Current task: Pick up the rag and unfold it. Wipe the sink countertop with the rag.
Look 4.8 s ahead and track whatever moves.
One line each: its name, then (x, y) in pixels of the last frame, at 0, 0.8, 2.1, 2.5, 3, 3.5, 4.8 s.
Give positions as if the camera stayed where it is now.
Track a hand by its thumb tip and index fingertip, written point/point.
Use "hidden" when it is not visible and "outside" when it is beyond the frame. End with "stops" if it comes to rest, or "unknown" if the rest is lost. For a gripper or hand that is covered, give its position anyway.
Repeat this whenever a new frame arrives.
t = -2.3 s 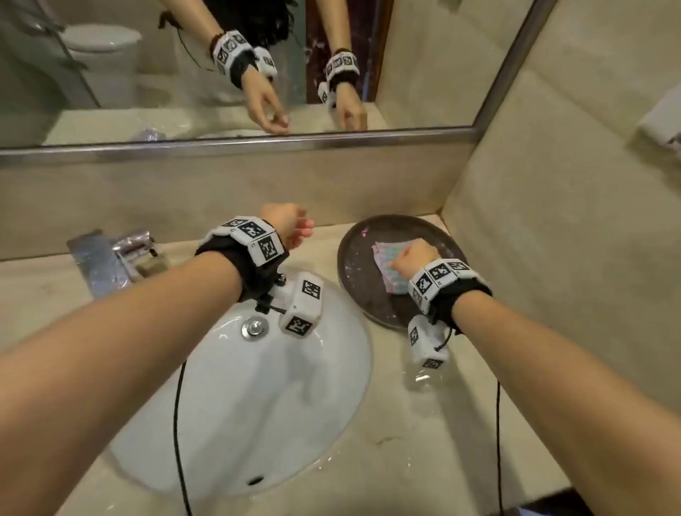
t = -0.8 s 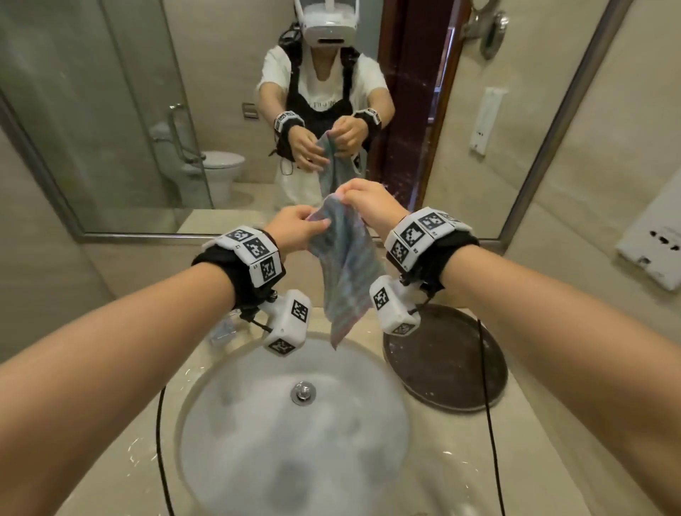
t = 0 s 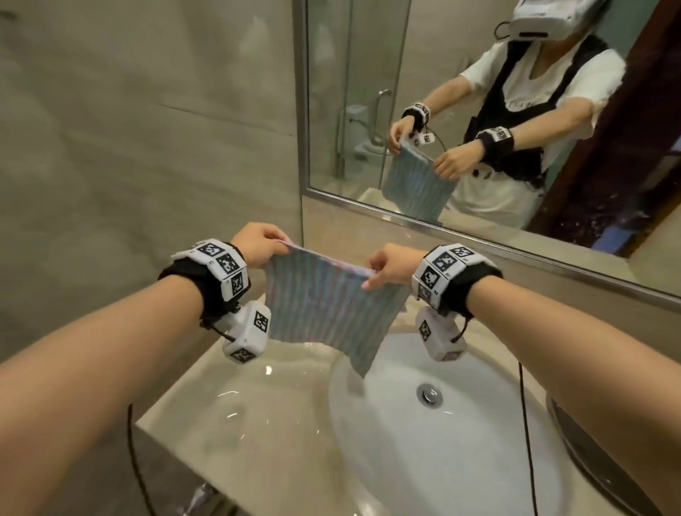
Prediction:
blue and pink striped rag: (330, 303) (298, 300) (329, 274) (328, 274) (304, 301) (265, 330) (208, 383)
left hand: (289, 248)/(292, 248) (264, 309)/(259, 304) (316, 289)/(324, 274) (309, 285)/(321, 276) (279, 318)/(292, 306) (242, 361)/(252, 340) (182, 445)/(192, 423)
right hand: (361, 288)/(377, 282) (330, 319)/(335, 316) (341, 291)/(344, 282) (341, 296)/(342, 283) (330, 323)/(323, 308) (292, 343)/(289, 328) (205, 414)/(231, 364)

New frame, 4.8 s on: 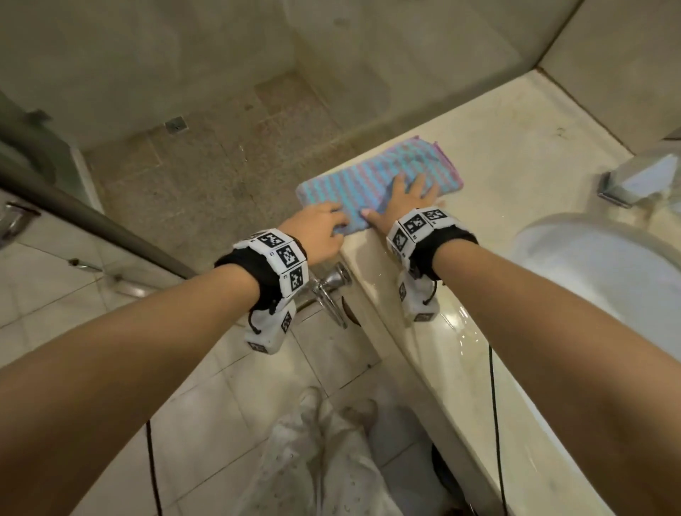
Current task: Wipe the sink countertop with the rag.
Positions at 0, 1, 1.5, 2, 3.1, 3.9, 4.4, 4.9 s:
blue and pink striped rag: (378, 181) (446, 255) (467, 312) (507, 421) outside outside outside outside
left hand: (340, 228)/(351, 214) (411, 294)/(433, 240) (444, 363)/(464, 296) (500, 459)/(516, 381) outside outside outside outside
right hand: (362, 212)/(401, 174) (430, 289)/(469, 237) (462, 347)/(491, 287) (518, 439)/(543, 385) outside outside outside outside

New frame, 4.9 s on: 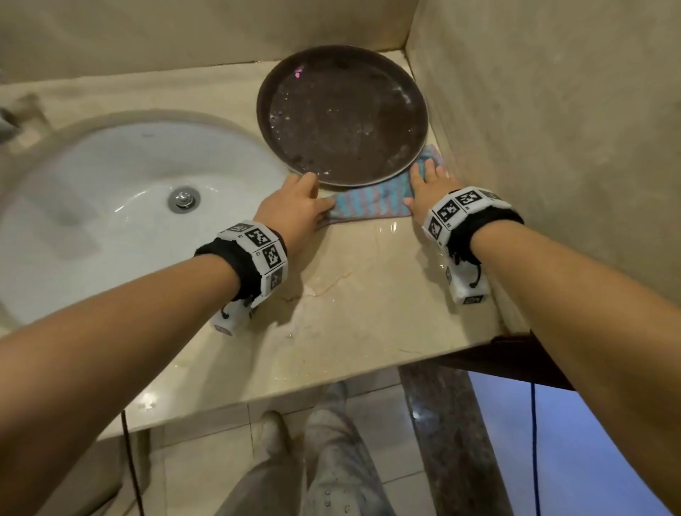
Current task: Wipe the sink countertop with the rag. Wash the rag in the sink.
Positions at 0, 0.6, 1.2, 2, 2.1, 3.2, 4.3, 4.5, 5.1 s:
blue and pink striped rag: (372, 199) (358, 221) (284, 261) (155, 154) (128, 87) (121, 89) (197, 86) (197, 86) (143, 121)
left hand: (329, 215)/(333, 200) (299, 244)/(311, 238) (210, 300)/(233, 292) (65, 148)/(89, 144) (27, 86)/(52, 79) (109, 110)/(94, 92) (175, 108)/(176, 81) (168, 117)/(177, 88) (96, 152)/(122, 131)
right hand: (404, 197)/(416, 162) (395, 226)/(398, 189) (335, 271)/(312, 217) (209, 114)/(202, 121) (186, 40)/(181, 51) (148, 117)/(139, 86) (237, 110)/(217, 75) (232, 93)/(220, 72) (181, 107)/(176, 112)

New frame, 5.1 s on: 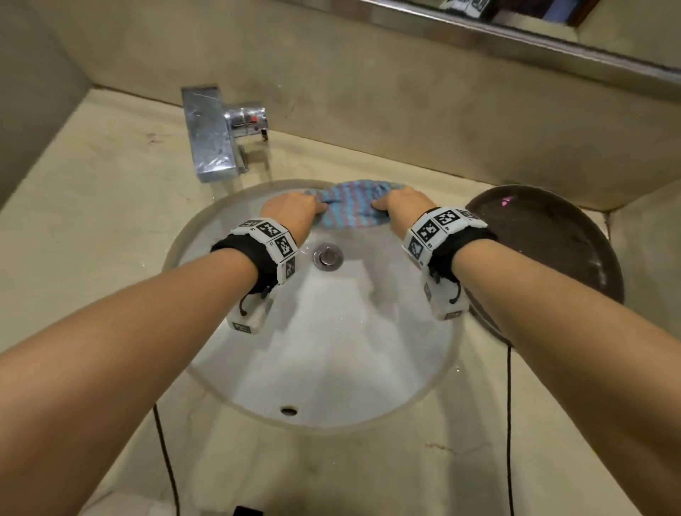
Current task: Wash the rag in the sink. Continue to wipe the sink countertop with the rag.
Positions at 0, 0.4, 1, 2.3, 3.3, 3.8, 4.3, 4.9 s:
blue and pink striped rag: (351, 203) (214, 217) (72, 248) (164, 196) (48, 350) (84, 401) (179, 447) (375, 463)
left hand: (302, 217)/(327, 202) (160, 226)/(185, 207) (12, 265)/(38, 251) (141, 215)/(162, 195) (18, 397)/(30, 358) (51, 443)/(76, 398) (155, 485)/(179, 437) (346, 502)/(359, 456)
right hand: (392, 207)/(378, 202) (255, 227)/(245, 218) (127, 250)/(116, 243) (203, 219)/(207, 194) (98, 359)/(82, 327) (142, 417)/(126, 383) (234, 479)/(222, 434) (414, 499)/(396, 450)

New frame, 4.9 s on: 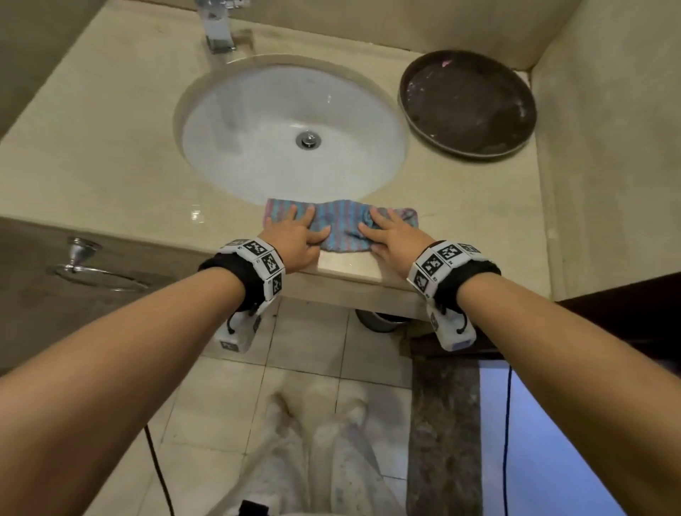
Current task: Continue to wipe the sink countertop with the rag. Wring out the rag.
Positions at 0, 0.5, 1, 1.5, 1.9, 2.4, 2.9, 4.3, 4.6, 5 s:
blue and pink striped rag: (342, 223) (455, 232) (460, 252) (446, 256) (448, 225) (463, 175) (451, 174) outside outside outside
left hand: (320, 243)/(331, 226) (432, 251)/(440, 237) (434, 274)/(444, 259) (412, 271)/(428, 260) (426, 242)/(435, 230) (453, 189)/(456, 185) (434, 183)/(439, 181) outside outside (246, 18)/(245, 12)
right hand: (371, 243)/(359, 222) (480, 261)/(473, 234) (479, 285)/(479, 255) (465, 283)/(468, 257) (466, 251)/(471, 226) (491, 191)/(480, 171) (474, 192)/(469, 182) (273, 24)/outside (266, 2)/outside (255, 11)/outside

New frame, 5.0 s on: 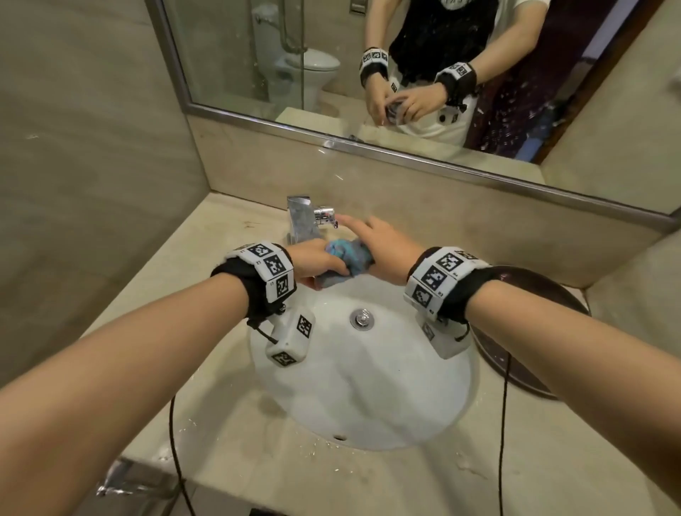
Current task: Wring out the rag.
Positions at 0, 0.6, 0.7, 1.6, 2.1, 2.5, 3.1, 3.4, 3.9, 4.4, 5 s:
blue and pink striped rag: (346, 259) (359, 268) (359, 268) (368, 260) (365, 271) (371, 276) (362, 262) (337, 265) (286, 277) (229, 290) (216, 208)
left hand: (347, 274)/(347, 269) (353, 266)/(346, 267) (348, 263)/(342, 264) (373, 290)/(364, 274) (350, 259)/(345, 259) (360, 269)/(357, 262) (348, 271)/(338, 261) (305, 253)/(310, 276) (239, 254)/(246, 260) (219, 250)/(212, 265) (171, 208)/(170, 200)
right hand: (356, 269)/(336, 217) (362, 264)/(367, 268) (361, 266)/(369, 272) (380, 264)/(371, 242) (366, 280)/(379, 287) (374, 284)/(377, 286) (386, 268)/(385, 258) (367, 254)/(367, 259) (325, 282)/(312, 261) (241, 252)/(245, 262) (242, 174)/(231, 176)

